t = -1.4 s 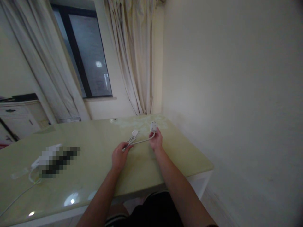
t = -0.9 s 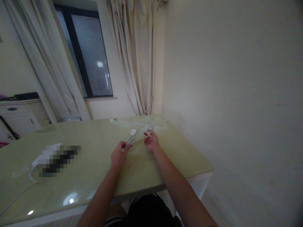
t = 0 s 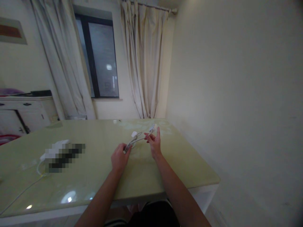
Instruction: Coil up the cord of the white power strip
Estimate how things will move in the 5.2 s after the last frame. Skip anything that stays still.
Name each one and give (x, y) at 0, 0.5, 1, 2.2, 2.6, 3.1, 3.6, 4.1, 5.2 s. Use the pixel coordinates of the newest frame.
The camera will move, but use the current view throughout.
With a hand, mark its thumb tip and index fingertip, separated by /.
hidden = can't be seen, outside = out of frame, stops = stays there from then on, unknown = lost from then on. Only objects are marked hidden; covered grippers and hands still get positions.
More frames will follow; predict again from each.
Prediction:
white power strip with cord: (153, 128) (149, 128) (150, 133) (135, 145) (135, 143) (138, 141) (138, 140) (140, 140) (136, 146)
left hand: (130, 146)/(127, 149) (133, 148)/(132, 146) (127, 144)/(127, 146) (126, 144)/(123, 146) (130, 144)/(126, 144) (132, 146)/(131, 145) (131, 145)/(126, 142) (131, 145)/(129, 145) (135, 148)/(133, 143)
right hand: (147, 135)/(157, 127) (138, 142)/(147, 132) (148, 135)/(149, 136) (133, 149)/(137, 143) (132, 148)/(136, 138) (136, 144)/(140, 138) (140, 141)/(138, 138) (142, 141)/(142, 141) (143, 138)/(141, 142)

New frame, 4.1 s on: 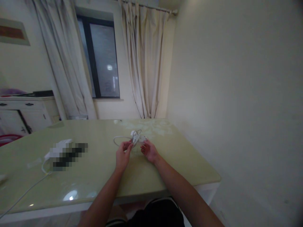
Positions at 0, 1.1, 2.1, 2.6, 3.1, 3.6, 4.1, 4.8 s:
white power strip with cord: (142, 139) (138, 145) (111, 144) (103, 152) (103, 159) (104, 159) (95, 169) (95, 169)
left hand: (133, 144)/(130, 144) (137, 147)/(135, 143) (111, 141)/(112, 142) (98, 152)/(96, 148) (111, 144)/(105, 140) (125, 143)/(123, 142) (122, 142)/(121, 143) (132, 145)/(127, 151)
right hand: (144, 141)/(144, 140) (145, 137)/(143, 141) (153, 135)/(150, 138) (152, 135)/(150, 139) (149, 137)/(147, 141) (133, 150)/(132, 149) (147, 142)/(147, 141) (150, 140)/(150, 134)

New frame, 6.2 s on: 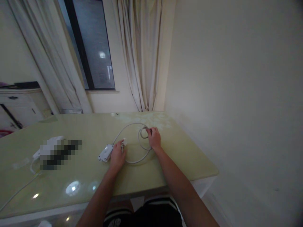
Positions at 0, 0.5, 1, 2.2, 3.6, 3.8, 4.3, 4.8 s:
white power strip with cord: (106, 153) (119, 142) (136, 132) (131, 135) (150, 131) stops
left hand: (124, 150)/(123, 140) (126, 150)/(130, 146) (120, 146)/(121, 141) (131, 138)/(128, 135) (110, 141)/(114, 138) (107, 142)/(112, 140) (116, 139)/(116, 139) (118, 138)/(119, 137)
right hand: (147, 129)/(148, 131) (155, 125)/(154, 128) (158, 125)/(156, 129) (137, 138)/(141, 142) (164, 128)/(161, 131) (166, 129)/(163, 131) (167, 130)/(163, 130) (167, 132)/(167, 129)

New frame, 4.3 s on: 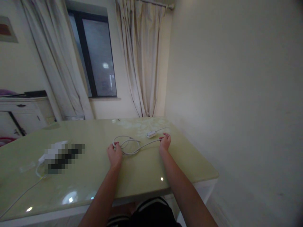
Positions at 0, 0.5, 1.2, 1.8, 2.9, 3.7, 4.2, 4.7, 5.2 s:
left hand: (118, 143)/(118, 144) (120, 142)/(120, 141) (125, 143)/(125, 142) (131, 141)/(131, 140) (135, 145)/(130, 136) (130, 148)/(127, 135) (131, 146)/(133, 142) (132, 143)/(131, 144) (128, 144)/(128, 145)
right hand: (167, 134)/(163, 134) (167, 136)/(167, 133) (147, 136)/(145, 132) (142, 138)/(142, 134) (133, 148)/(136, 135) (138, 141)/(136, 134) (155, 133)/(153, 132) (151, 133)/(152, 134) (150, 134)/(149, 134)

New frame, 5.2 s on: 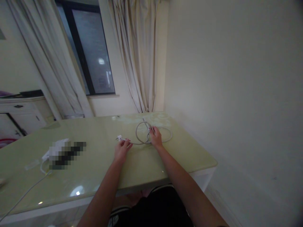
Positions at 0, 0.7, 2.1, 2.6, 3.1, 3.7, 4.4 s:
left hand: (129, 139)/(129, 140) (126, 136)/(129, 138) (123, 135)/(128, 142) (125, 138)/(128, 135) (128, 140)/(129, 137) (135, 142)/(136, 144) (136, 142)/(138, 142)
right hand: (150, 129)/(149, 128) (141, 135)/(138, 132) (138, 138)/(138, 133) (141, 133)/(140, 133) (159, 127)/(158, 130) (151, 131)/(148, 131) (149, 130)/(149, 128)

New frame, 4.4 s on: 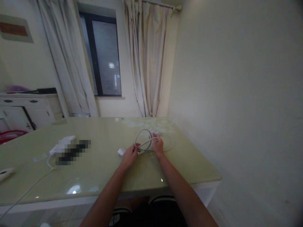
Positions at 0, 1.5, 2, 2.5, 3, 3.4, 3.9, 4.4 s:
white power strip with cord: (155, 133) (155, 133) (156, 131) (156, 132) (155, 132) (155, 132) (155, 132) (148, 137)
left hand: (139, 146)/(140, 146) (132, 141)/(134, 144) (113, 118)/(114, 124) (119, 122)/(119, 127) (125, 134)/(125, 138) (136, 140)/(136, 145) (139, 142)/(138, 146) (133, 138)/(133, 142)
right hand: (153, 135)/(152, 133) (156, 134)/(155, 135) (164, 123)/(162, 123) (169, 119)/(171, 120) (169, 140)/(168, 136) (144, 129)/(142, 128) (140, 149)/(139, 148) (143, 130)/(143, 131)

